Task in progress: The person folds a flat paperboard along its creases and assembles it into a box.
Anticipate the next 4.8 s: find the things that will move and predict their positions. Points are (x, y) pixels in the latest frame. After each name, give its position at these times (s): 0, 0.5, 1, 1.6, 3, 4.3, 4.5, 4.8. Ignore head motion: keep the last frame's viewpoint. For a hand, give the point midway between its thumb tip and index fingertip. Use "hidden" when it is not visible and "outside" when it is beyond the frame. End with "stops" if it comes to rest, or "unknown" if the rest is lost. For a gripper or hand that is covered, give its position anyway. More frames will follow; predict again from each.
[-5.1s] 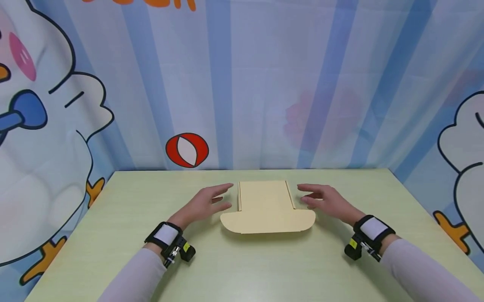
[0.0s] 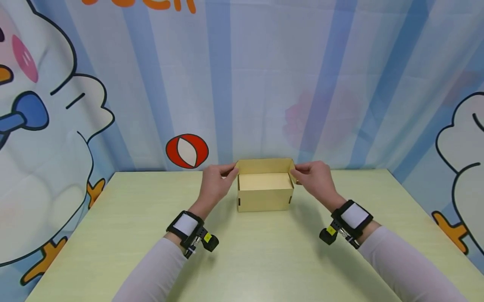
left hand: (239, 166) (239, 165) (239, 164) (240, 165) (240, 172) (240, 180) (240, 181) unknown
right hand: (287, 168) (285, 169) (284, 170) (285, 167) (285, 173) (284, 180) (284, 181) unknown

